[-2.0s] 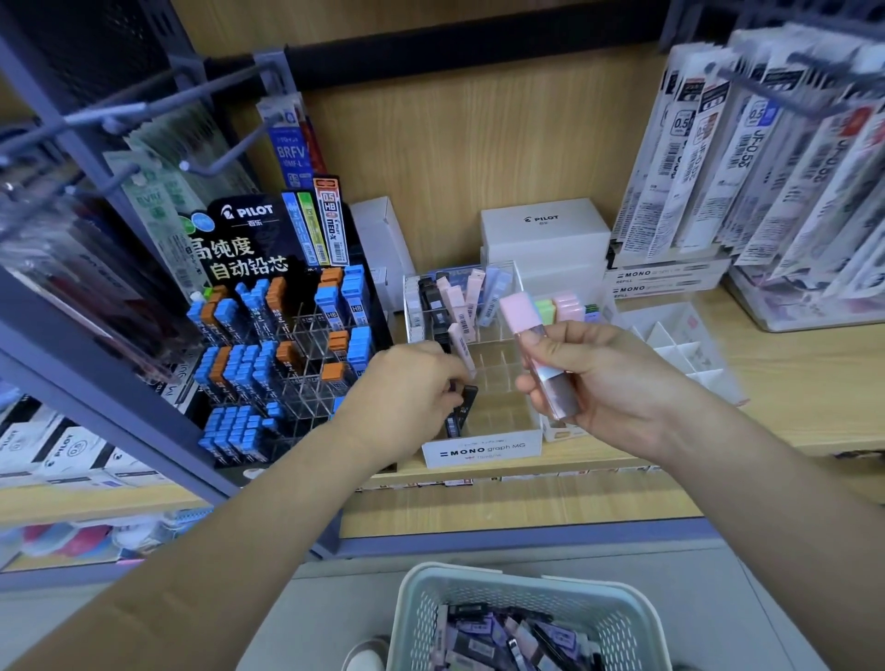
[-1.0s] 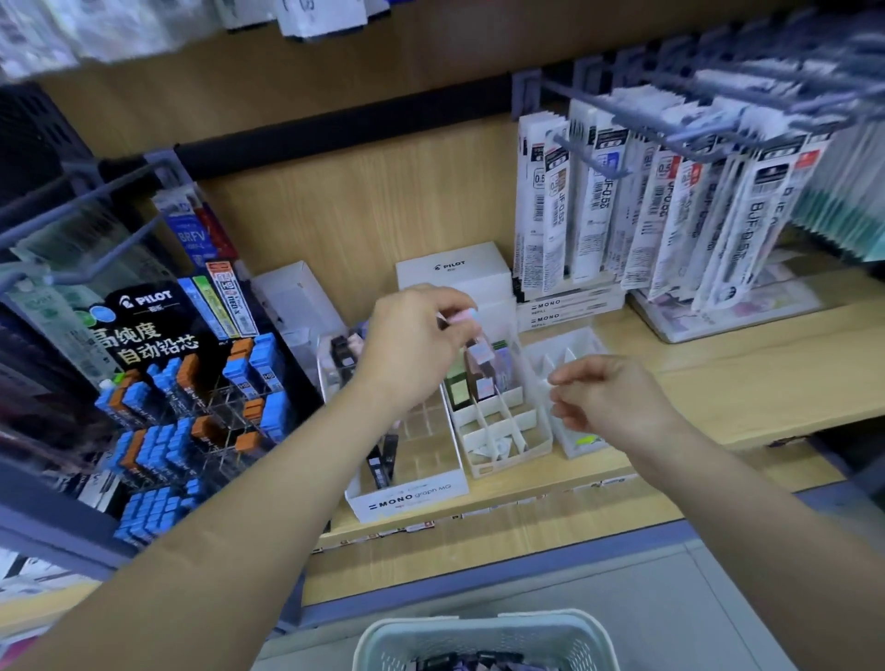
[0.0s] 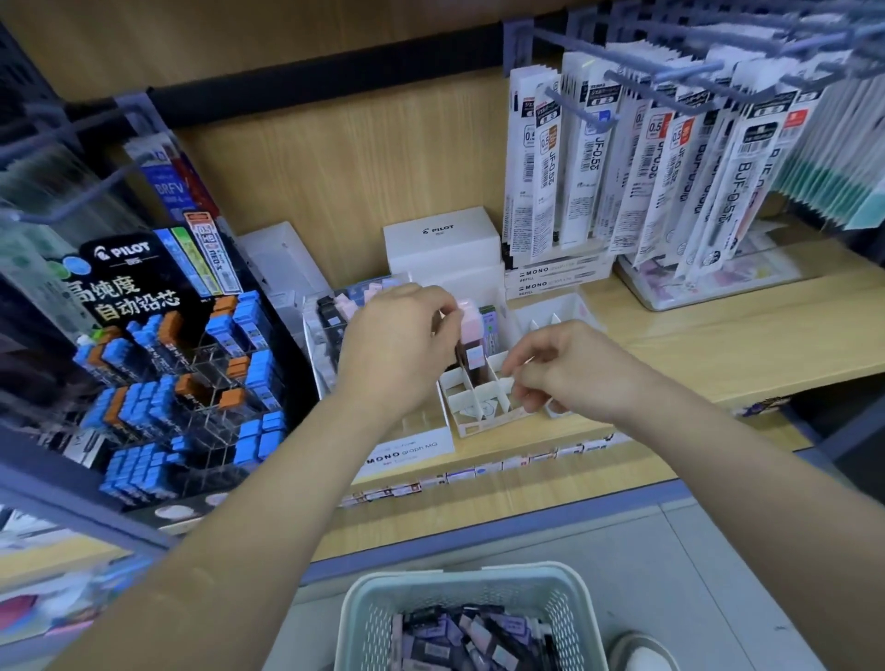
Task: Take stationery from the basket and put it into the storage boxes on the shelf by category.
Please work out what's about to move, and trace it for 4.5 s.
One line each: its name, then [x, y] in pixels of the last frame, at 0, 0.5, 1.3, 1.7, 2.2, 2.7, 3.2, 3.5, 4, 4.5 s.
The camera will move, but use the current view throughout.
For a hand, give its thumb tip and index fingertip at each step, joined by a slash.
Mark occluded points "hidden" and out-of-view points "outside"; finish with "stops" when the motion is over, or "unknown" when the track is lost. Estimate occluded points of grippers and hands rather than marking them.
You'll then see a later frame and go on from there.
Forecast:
pink-capped lead case: hidden hidden [465, 648] [465, 632] [464, 608] [461, 547] [456, 511] [460, 426] [390, 413] [563, 267]
purple-capped lead case: hidden hidden hidden [441, 651] [421, 650] [386, 572] [339, 501] [320, 497] [329, 577] [460, 345]
purple-capped lead case: hidden hidden hidden hidden outside [411, 642] [356, 607] [316, 581] [311, 611] [432, 356]
slim pale pink lead case: hidden hidden hidden hidden [446, 655] [424, 591] [402, 544] [394, 516] [381, 471] [369, 429]
flat purple lead case: hidden hidden hidden hidden hidden [437, 557] [424, 575] [450, 509] [492, 396] [536, 280]
left hand: [453, 310]/[453, 315] [403, 617]/[413, 630] outside [453, 665]/[450, 660] [446, 616]/[458, 632] [416, 535]/[440, 540] [395, 500]/[407, 527] [384, 482]/[363, 501] [432, 568]/[415, 554] [356, 432]/[347, 423]
right hand: [519, 373]/[504, 380] [486, 622]/[483, 635] [477, 670]/[486, 639] [476, 659]/[478, 656] outside/[454, 660] [415, 566]/[425, 585] [398, 540]/[397, 555] [410, 493]/[417, 483] [344, 510]/[369, 487] [485, 332]/[495, 324]

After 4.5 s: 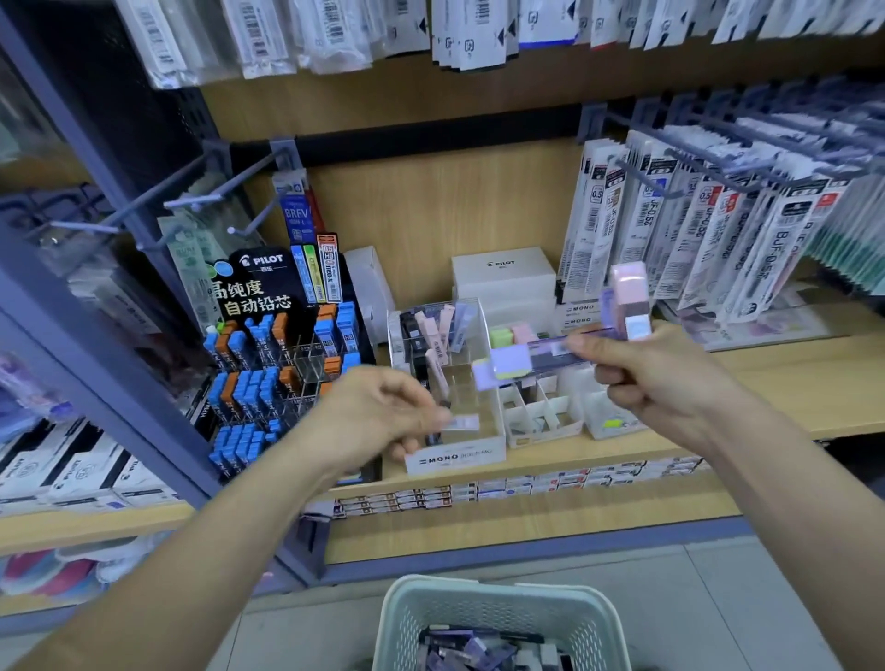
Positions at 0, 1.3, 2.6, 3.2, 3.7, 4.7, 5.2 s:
pink-capped lead case: [632, 304] [597, 313] [544, 341] [543, 332] [655, 309] [638, 345] [670, 344]
purple-capped lead case: [539, 360] [515, 358] [466, 378] [470, 350] [479, 333] [518, 352] [573, 297]
purple-capped lead case: [514, 367] [519, 396] [509, 427] [547, 421] [622, 382] [609, 408] [651, 408]
slim pale pink lead case: [458, 422] [432, 307] hidden hidden hidden hidden hidden
flat purple lead case: [608, 313] [575, 331] hidden hidden [633, 310] [616, 351] hidden
left hand: [450, 422]/[438, 416] [445, 290]/[448, 284] [421, 344]/[429, 361] [436, 342]/[442, 342] [462, 315]/[458, 321] [514, 326]/[518, 323] [559, 274]/[570, 269]
right hand: [565, 350]/[567, 346] [536, 351]/[542, 347] [491, 372]/[495, 374] [494, 341]/[494, 364] [598, 306]/[618, 324] [596, 370]/[595, 367] [634, 365]/[630, 364]

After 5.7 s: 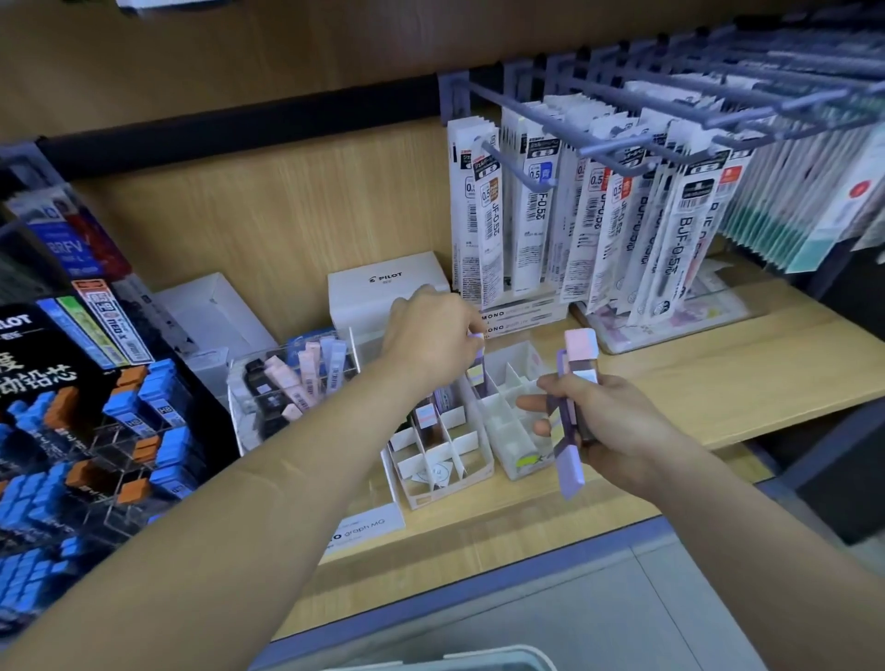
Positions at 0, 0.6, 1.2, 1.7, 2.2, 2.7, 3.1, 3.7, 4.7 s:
pink-capped lead case: [582, 360] [578, 353] [561, 353] [586, 355] [578, 377] [596, 388] [594, 395] [554, 384] [419, 400]
purple-capped lead case: [564, 440] [532, 421] [472, 406] [454, 330] [479, 347] [479, 369] [482, 375] hidden [474, 367]
flat purple lead case: hidden [554, 357] hidden hidden hidden hidden hidden hidden [532, 368]
left hand: [477, 329]/[485, 327] [504, 349]/[493, 359] [468, 433]/[469, 394] [425, 336]/[441, 311] [466, 330]/[459, 341] [478, 355]/[489, 336] [478, 356]/[484, 338] [545, 353]/[538, 341] [431, 401]/[426, 390]
right hand: [542, 384]/[539, 383] [521, 378]/[523, 367] [513, 380]/[524, 381] [548, 376]/[548, 389] [560, 406]/[554, 403] [569, 417]/[574, 418] [577, 434]/[592, 434] [546, 342]/[516, 381] [510, 393]/[500, 395]

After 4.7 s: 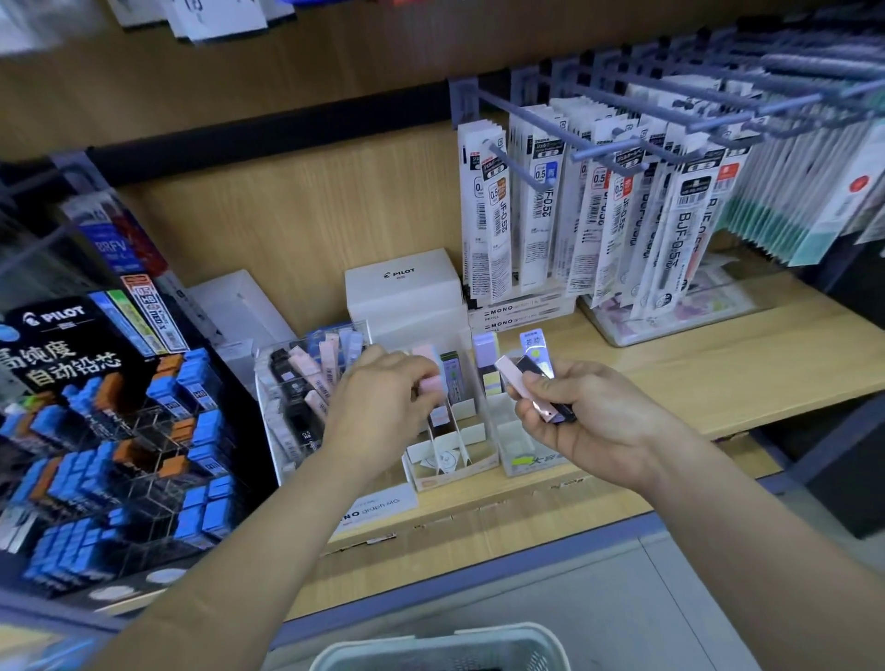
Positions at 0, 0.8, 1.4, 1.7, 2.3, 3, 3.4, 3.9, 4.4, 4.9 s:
slim pale pink lead case: [523, 386] [482, 406] [360, 378] [345, 418] [331, 404] [310, 393] [322, 401] [336, 412] stops
slim black lead case: [548, 389] [484, 380] [390, 381] [367, 401] [372, 381] [410, 379] [408, 384] [406, 388] [406, 399] [395, 409]
flat purple lead case: [536, 356] [503, 418] [390, 361] [366, 384] [384, 367] [409, 350] [405, 353] [401, 355] [408, 366] [406, 382]
left hand: [442, 388]/[437, 378] [459, 410]/[455, 407] [387, 405]/[360, 388] [342, 394]/[334, 384] [352, 445]/[359, 376] [333, 398]/[324, 386] [334, 409]/[319, 385] [326, 410]/[312, 399] [313, 424]/[348, 391] [332, 415]/[336, 399]
right hand: [516, 379]/[507, 381] [469, 381]/[461, 398] [368, 388]/[373, 400] [344, 411]/[342, 420] [350, 392]/[349, 391] [388, 354]/[384, 379] [387, 364]/[381, 385] [385, 366]/[375, 389] [396, 383]/[385, 393] [386, 401]/[373, 404]

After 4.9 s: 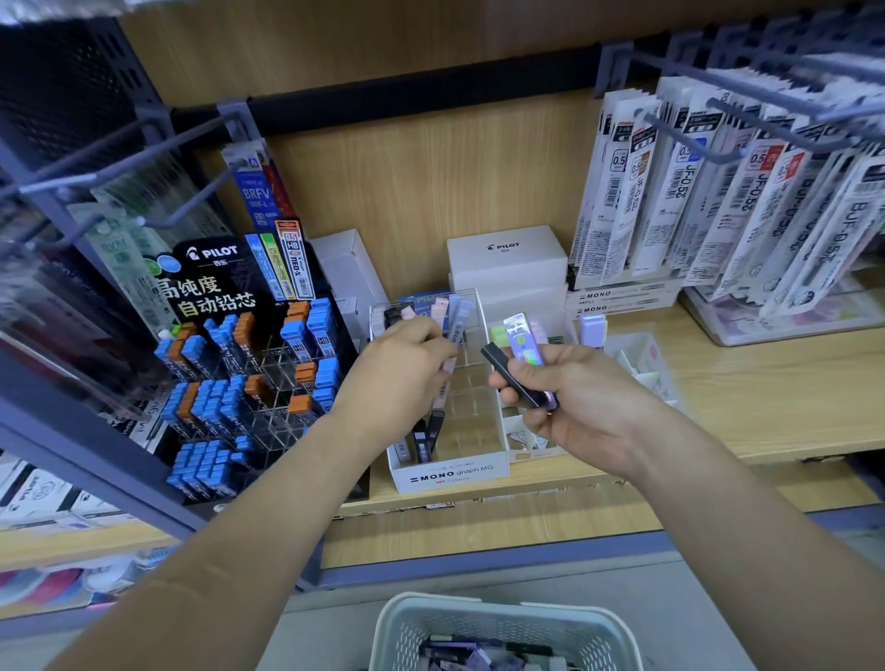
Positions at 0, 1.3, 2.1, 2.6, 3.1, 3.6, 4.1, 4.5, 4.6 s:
slim black lead case: [513, 376] [416, 406] [432, 436] hidden hidden hidden hidden [416, 434] [416, 434]
flat purple lead case: [527, 351] [476, 397] [488, 383] [479, 404] [513, 359] [559, 357] stops
left hand: [437, 376]/[443, 362] [396, 390]/[399, 375] [429, 430]/[446, 406] [441, 410]/[455, 392] [497, 336]/[502, 324] [557, 327]/[571, 332] [549, 332]/[563, 330] [487, 612]/[504, 619] [470, 658]/[484, 652]
right hand: [504, 367]/[492, 369] [440, 402]/[435, 410] [470, 381]/[464, 383] [471, 411]/[468, 403] [547, 412]/[552, 425] [674, 377]/[660, 385] [667, 385]/[653, 395] [545, 585]/[541, 597] [547, 636]/[544, 647]

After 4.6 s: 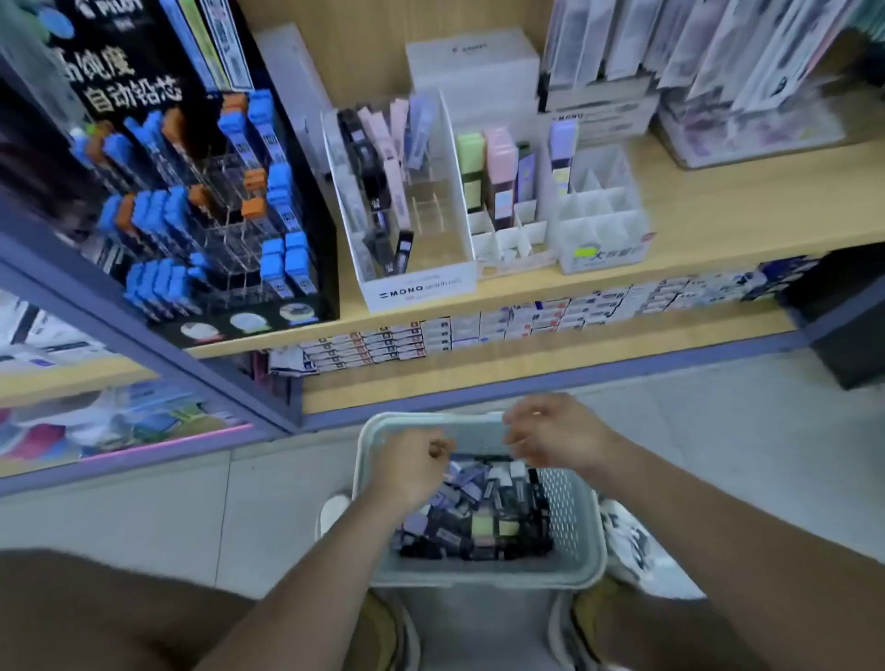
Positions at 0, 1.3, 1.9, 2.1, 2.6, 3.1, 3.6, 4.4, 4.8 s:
bunch of slim pink and purple lead cases: hidden [459, 488] [450, 467] [452, 468] [464, 464] [421, 402] [389, 316] [419, 219] [425, 186]
bunch of purple and white-capped lead cases: hidden [484, 521] [472, 499] [483, 477] [479, 502] [477, 423] [476, 414] [495, 381] [596, 190]
left hand: [443, 450]/[455, 446] [443, 490]/[454, 474] [456, 465]/[441, 493] [455, 463]/[445, 483] [466, 459]/[463, 489] [436, 400]/[431, 425] [407, 309]/[404, 358] [435, 207]/[446, 273] [452, 192]/[456, 229]
right hand: [508, 420]/[506, 428] [484, 494]/[480, 494] [486, 486]/[467, 479] [496, 486]/[477, 482] [478, 470]/[471, 479] [445, 423]/[458, 429] [433, 393]/[449, 401] [440, 385]/[434, 373] [545, 183]/[535, 167]

